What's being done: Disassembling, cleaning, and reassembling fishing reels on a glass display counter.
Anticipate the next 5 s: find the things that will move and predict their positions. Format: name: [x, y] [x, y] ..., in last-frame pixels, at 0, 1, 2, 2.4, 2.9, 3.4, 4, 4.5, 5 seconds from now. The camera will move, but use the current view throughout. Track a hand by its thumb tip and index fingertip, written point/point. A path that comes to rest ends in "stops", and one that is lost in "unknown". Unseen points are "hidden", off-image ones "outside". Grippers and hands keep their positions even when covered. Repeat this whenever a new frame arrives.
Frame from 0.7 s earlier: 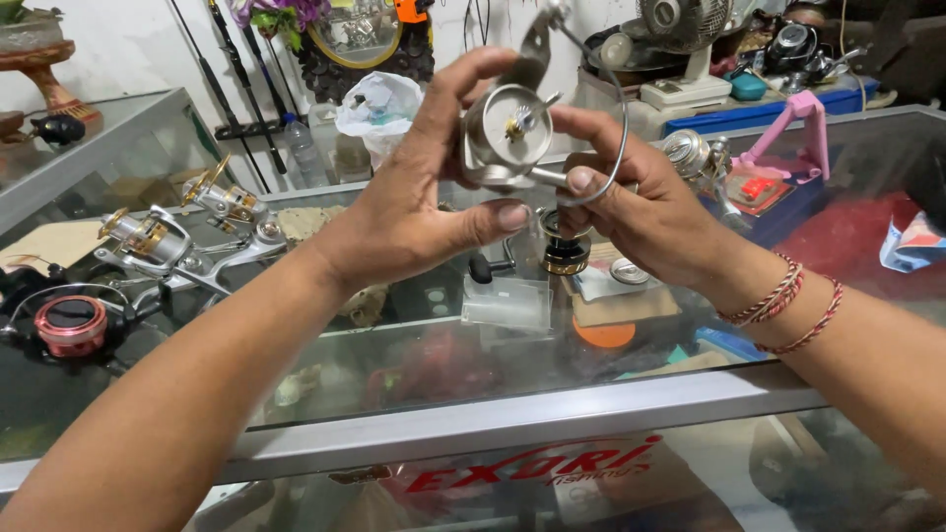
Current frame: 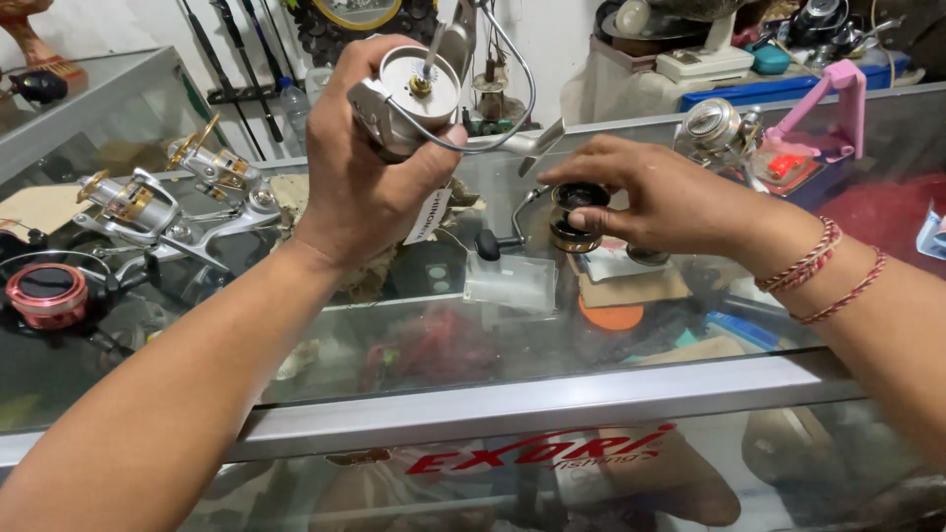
silver spinning reel body without spool: [414, 100] [477, 150] [448, 176] [475, 209] [486, 203] [385, 95] [401, 117] [441, 150] [406, 126]
silver spinning reel with silver spool: [717, 136] [712, 134] [739, 118] stops
left hand: [460, 131]/[424, 63] [513, 193]/[496, 109] [474, 222]/[467, 171] [497, 259]/[481, 221] [500, 256]/[483, 219] [435, 132]/[406, 116] [459, 144]/[401, 85] [490, 175]/[439, 117] [460, 148]/[403, 96]
right hand: [573, 217]/[538, 175] [693, 130]/[686, 95] [588, 136]/[588, 102] [520, 225]/[510, 187] [535, 201]/[538, 179] [571, 279]/[557, 278] [555, 215]/[538, 214] [551, 198]/[531, 195] [556, 280]/[549, 288]

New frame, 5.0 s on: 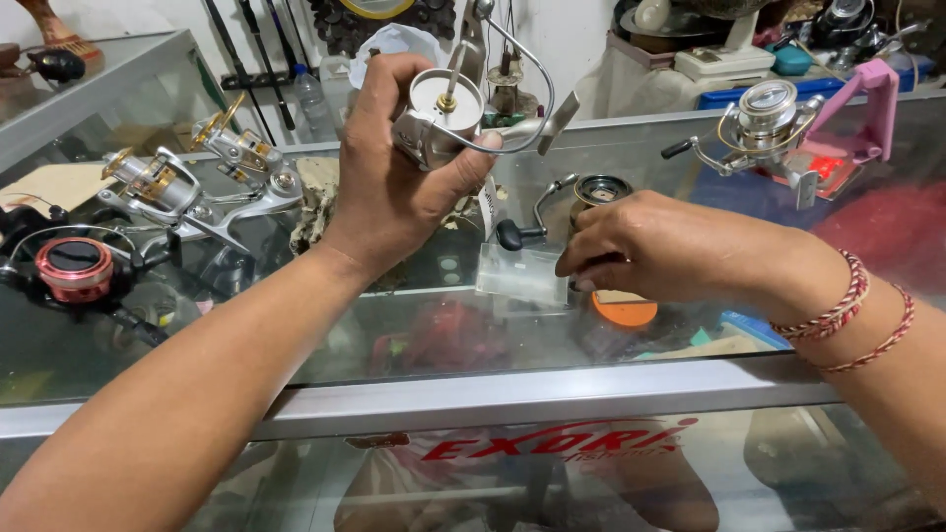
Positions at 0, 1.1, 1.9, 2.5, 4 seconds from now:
silver spinning reel body without spool: [440, 117] [501, 118] [679, 47] [542, 44] [403, 83]
left hand: [493, 141]/[439, 86] [540, 165]/[521, 89] [548, 268]/[566, 290] [559, 183]/outside [461, 117]/[415, 55]
right hand: [578, 278]/[570, 286] [610, 194]/[585, 149] [686, 81]/[666, 114] [598, 191]/[591, 207] unknown

